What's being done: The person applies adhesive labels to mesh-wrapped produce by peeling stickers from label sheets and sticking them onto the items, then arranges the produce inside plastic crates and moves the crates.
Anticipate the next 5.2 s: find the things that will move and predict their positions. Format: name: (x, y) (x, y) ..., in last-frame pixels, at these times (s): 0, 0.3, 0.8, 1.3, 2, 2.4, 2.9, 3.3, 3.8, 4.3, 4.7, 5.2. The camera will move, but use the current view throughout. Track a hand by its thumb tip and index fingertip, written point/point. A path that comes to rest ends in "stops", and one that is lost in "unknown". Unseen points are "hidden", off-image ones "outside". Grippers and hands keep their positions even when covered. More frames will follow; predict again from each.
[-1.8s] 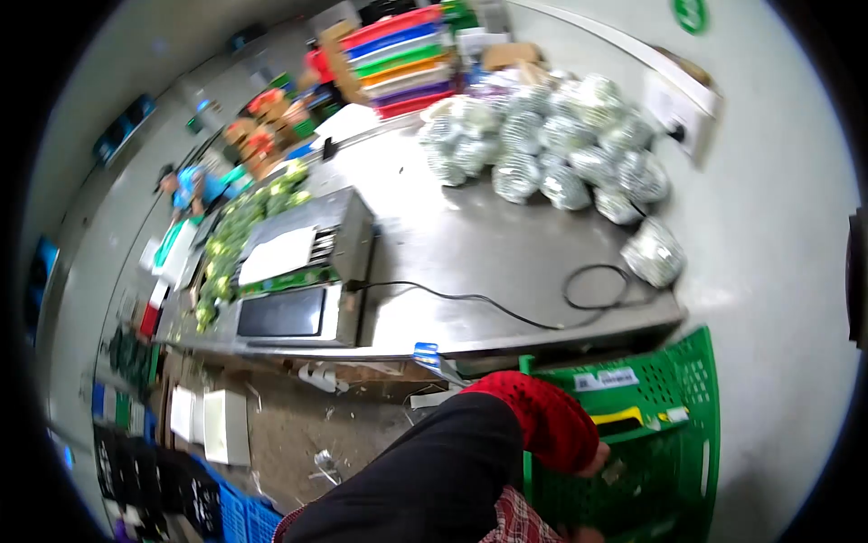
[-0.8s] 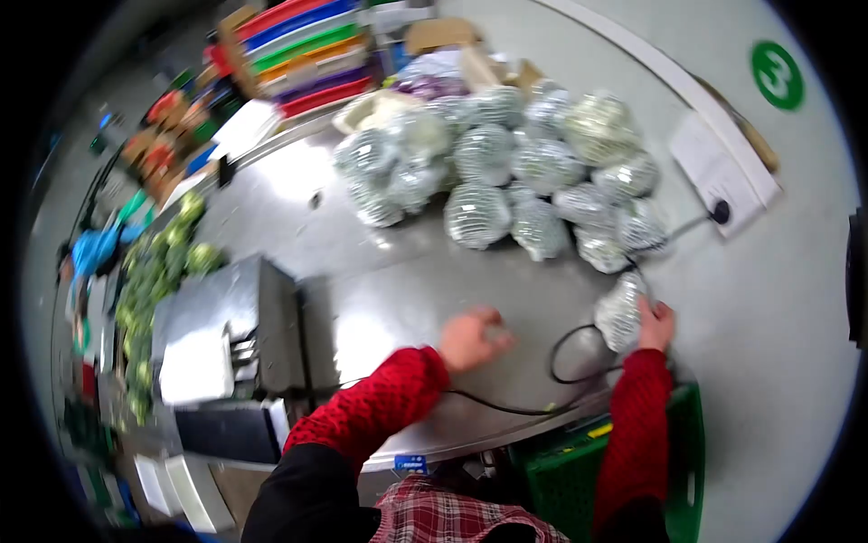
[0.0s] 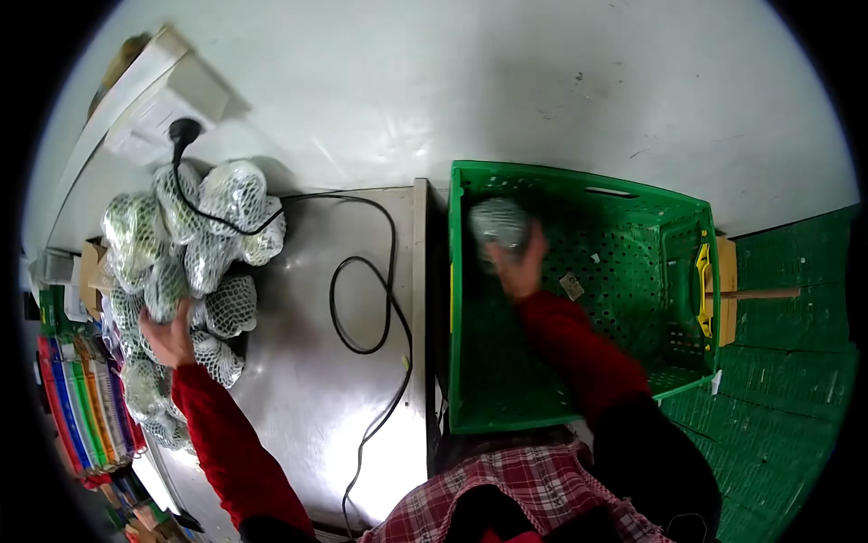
mesh-wrapped broccoli: (499, 228) (474, 163) stops
mesh-wrapped broccoli: (165, 285) (221, 340) (520, 243) (549, 233) (530, 184) (520, 158) stops
mesh-wrapped broccoli: (133, 238) (133, 238) (133, 238) (133, 238) (375, 394) (601, 147) (561, 157) stops
mesh-wrapped broccoli: (217, 360) (217, 360) (217, 360) (217, 360) (215, 380) (261, 354) (544, 147) (588, 153) (595, 174) (590, 157) (590, 157) (575, 145)
mesh-wrapped broccoli: hidden hidden hidden hidden hidden (279, 396) (279, 396) (279, 396) (279, 396) (332, 329) (635, 143) (618, 125)
left hand: (177, 300)/(144, 308) (247, 362)/(204, 363) (521, 283)/(527, 233) (399, 438)/(348, 436) (235, 407)/(209, 412) (245, 348)/(222, 348) (620, 126)/(565, 95) (639, 149)/(632, 123) (375, 328)/(295, 348) (381, 334)/(320, 310) (644, 139)/(633, 101) (621, 137)/(626, 123)
right hand: (486, 249)/(525, 217) (498, 249)/(514, 215) (568, 212)/(553, 211) (573, 243)/(586, 230) (342, 383)/(313, 405) (617, 116)/(600, 108) (641, 107)/(625, 103) (632, 113)/(613, 122) (612, 130)/(610, 135) (545, 156)/(497, 161) (657, 107)/(642, 104) (625, 113)/(635, 101)

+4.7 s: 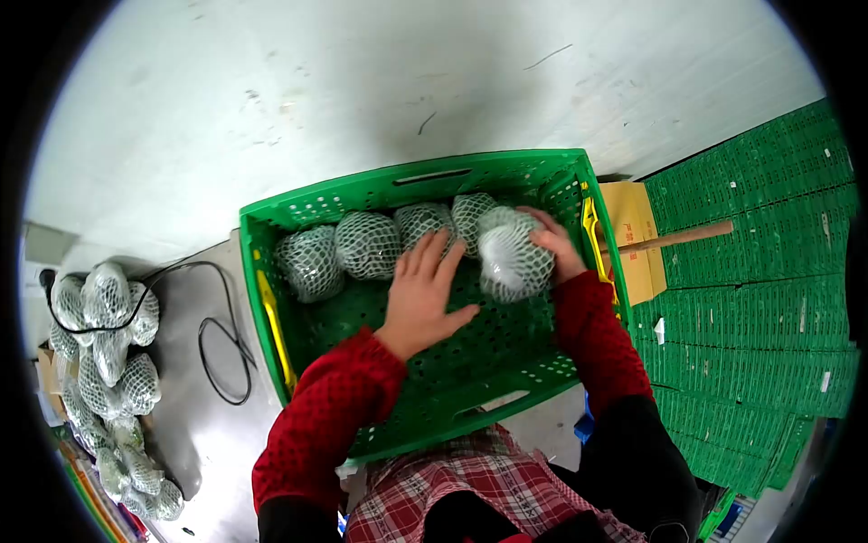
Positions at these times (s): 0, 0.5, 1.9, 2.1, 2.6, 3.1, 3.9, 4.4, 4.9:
mesh-wrapped broccoli: (473, 217) (460, 214) hidden hidden (408, 336) stops
mesh-wrapped broccoli: (515, 252) (516, 197) (524, 230) stops
mesh-wrapped broccoli: hidden hidden (146, 529) (158, 530) (304, 477) (349, 429) (318, 441) stops
mesh-wrapped broccoli: hidden hidden hidden hidden (270, 541) (392, 461) (348, 451) stops
mesh-wrapped broccoli: hidden hidden (182, 305) (182, 305) (182, 305) (182, 305) hidden (327, 477) (396, 467)
mesh-wrapped broccoli: hidden hidden (130, 432) (130, 432) (130, 432) (130, 432) hidden (152, 483) (245, 526)
left hand: (473, 312)/(463, 241) (479, 256)/(495, 229) unknown
right hand: (532, 234)/(515, 211) (507, 201)/(531, 176) unknown

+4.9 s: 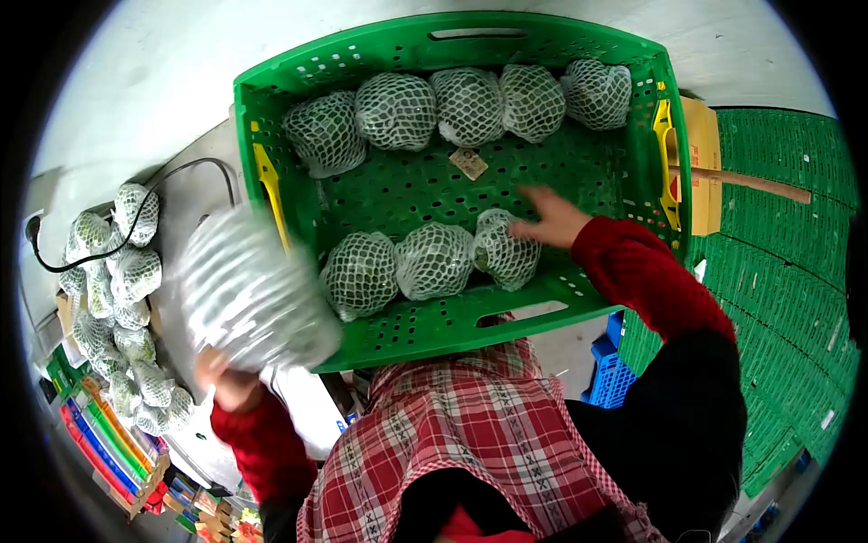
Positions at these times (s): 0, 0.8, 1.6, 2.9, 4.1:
mesh-wrapped broccoli: (506, 248) (507, 253) (493, 291) (517, 289) (517, 289)
mesh-wrapped broccoli: (251, 292) (575, 242) (564, 253) (581, 254) (581, 254)
mesh-wrapped broccoli: (136, 273) (136, 273) hidden (600, 222) (608, 341)
left hand: (218, 336)/(206, 284) (508, 260)/(506, 221) (485, 304)/(487, 268) (542, 255)/(534, 195) (336, 456)/(335, 448)
right hand: (508, 230)/(519, 185) (563, 198)/(557, 200) (543, 216)/(553, 215) (612, 227)/(599, 157) (490, 362)/(484, 336)

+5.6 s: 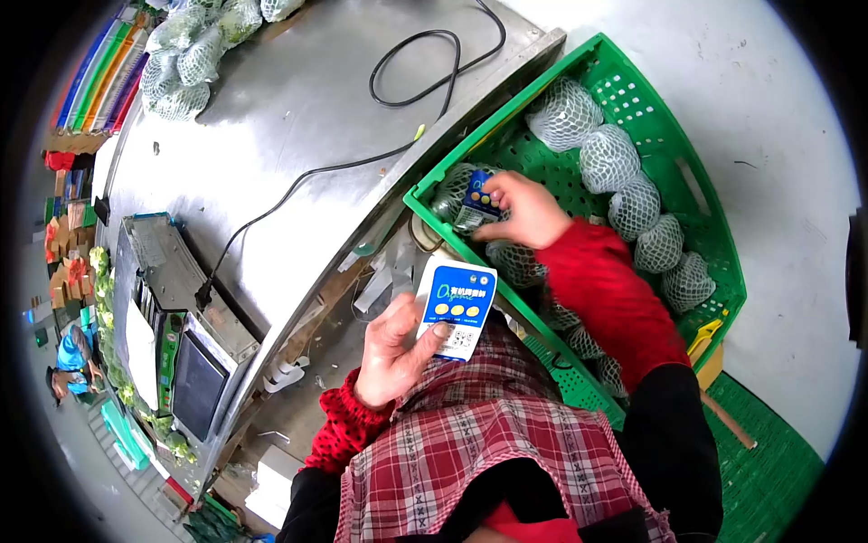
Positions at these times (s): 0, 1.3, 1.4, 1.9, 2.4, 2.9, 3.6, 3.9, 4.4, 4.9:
strip of blue and white labels: (454, 310) (507, 521) (516, 491) (531, 472) (567, 403) (621, 368) (684, 380) (673, 383) (692, 375) (683, 376)
blue and white sticker: (479, 201) hidden hidden hidden (575, 190) stops
blue and white sticker: hidden hidden hidden hidden (579, 268) (640, 282) stops
left hand: (447, 330)/(446, 314) (499, 522)/(486, 518) (502, 520)/(489, 516) (536, 489)/(530, 476) (573, 423)/(569, 410) (610, 402)/(616, 386) (660, 401)/(660, 393) (669, 411)/(669, 399) (681, 386)/(690, 373) (670, 387)/(667, 384)
right hand: (483, 237)/(486, 194) (584, 387)/(584, 363) (555, 467)/(551, 442) (564, 444)/(566, 437) (604, 294)/(609, 278) (639, 355)/(631, 327) (681, 337)/(698, 316) (694, 365)/(700, 347) (700, 378)/(702, 368) (706, 352)/(709, 345)

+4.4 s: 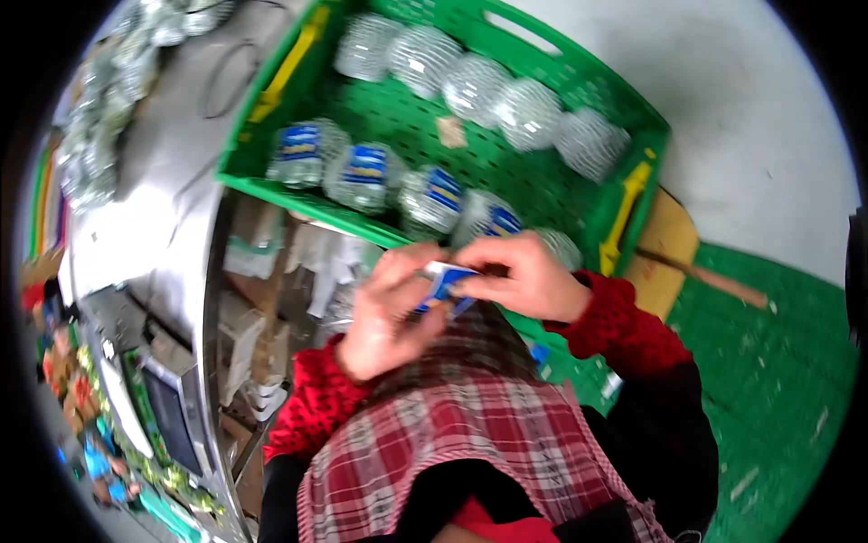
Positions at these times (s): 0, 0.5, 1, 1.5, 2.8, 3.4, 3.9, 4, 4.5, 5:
strip of blue and white labels: (445, 286) (489, 288) (478, 278) (512, 278) (487, 247) (460, 185) (441, 231) (440, 212) (390, 164) (374, 212)
blue and white sticker: hidden (556, 243) (548, 264) stops
blue and white sticker: hidden hidden hidden (532, 248) (591, 150) stops
blue and white sticker: hidden hidden hidden hidden (560, 123) (539, 116) stops
blue and white sticker: hidden hidden hidden hidden hidden hidden (499, 79) (486, 83) stops
left hand: (438, 311)/(440, 285) (462, 313)/(456, 310) (454, 311)/(460, 295) (489, 310)/(475, 303) (475, 286)/(466, 278) (439, 233)/(443, 206) (439, 266)/(429, 259) (428, 255)/(421, 247) (387, 212)/(382, 185) (379, 238)/(370, 238)
right hand: (466, 286)/(464, 268) (559, 235)/(566, 224) (532, 258)/(528, 224) (556, 229)/(559, 220) (560, 128)/(567, 117) (509, 155)/(506, 121) (498, 73)/(510, 66) (484, 79)/(499, 63) (433, 120)/(430, 95) (432, 43)/(442, 32)

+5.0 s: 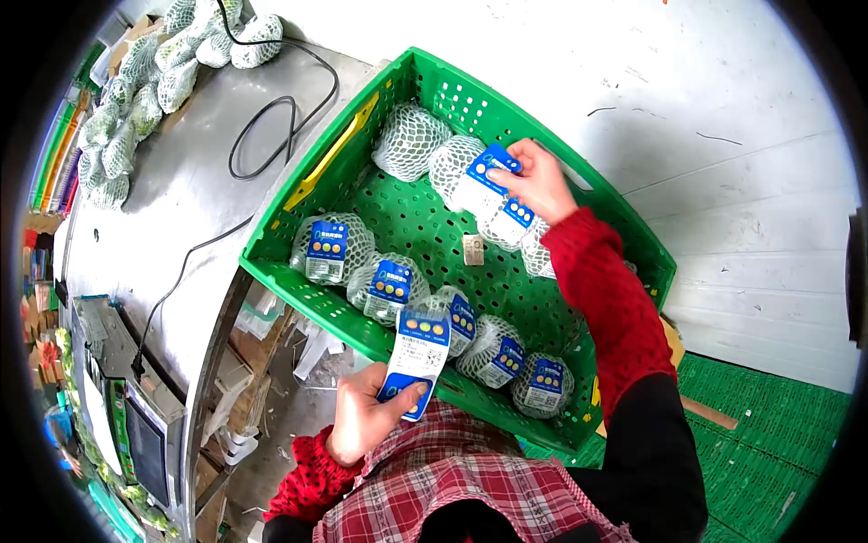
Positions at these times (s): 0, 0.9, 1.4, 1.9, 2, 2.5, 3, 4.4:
mesh-wrapped broccoli: (176, 86) (176, 86) (176, 86) (176, 86) (176, 86) (176, 86) (176, 86) (135, 140)
mesh-wrapped broccoli: hidden hidden hidden hidden hidden hidden (82, 149) (115, 84)
strip of blue and white labels: (415, 358) (378, 299) (320, 292) (281, 273) (269, 278) (255, 372) (204, 359) hidden
blue and white sticker: hidden (400, 305) (408, 144) (401, 150) (407, 162) (407, 162) (407, 162) hidden
left hand: (419, 386)/(409, 381) (382, 323)/(368, 298) (330, 330)/(321, 322) (285, 336)/(274, 306) (277, 342)/(266, 311) (264, 394)/(248, 385) (206, 348)/(220, 353) (134, 158)/(120, 140)
right hand: (488, 180)/(498, 166) (402, 285)/(394, 269) (401, 146)/(414, 114) (396, 167)/(397, 123) (414, 160)/(416, 122) (266, 377)/(253, 353) (174, 332)/(163, 315) (134, 67)/(147, 47)

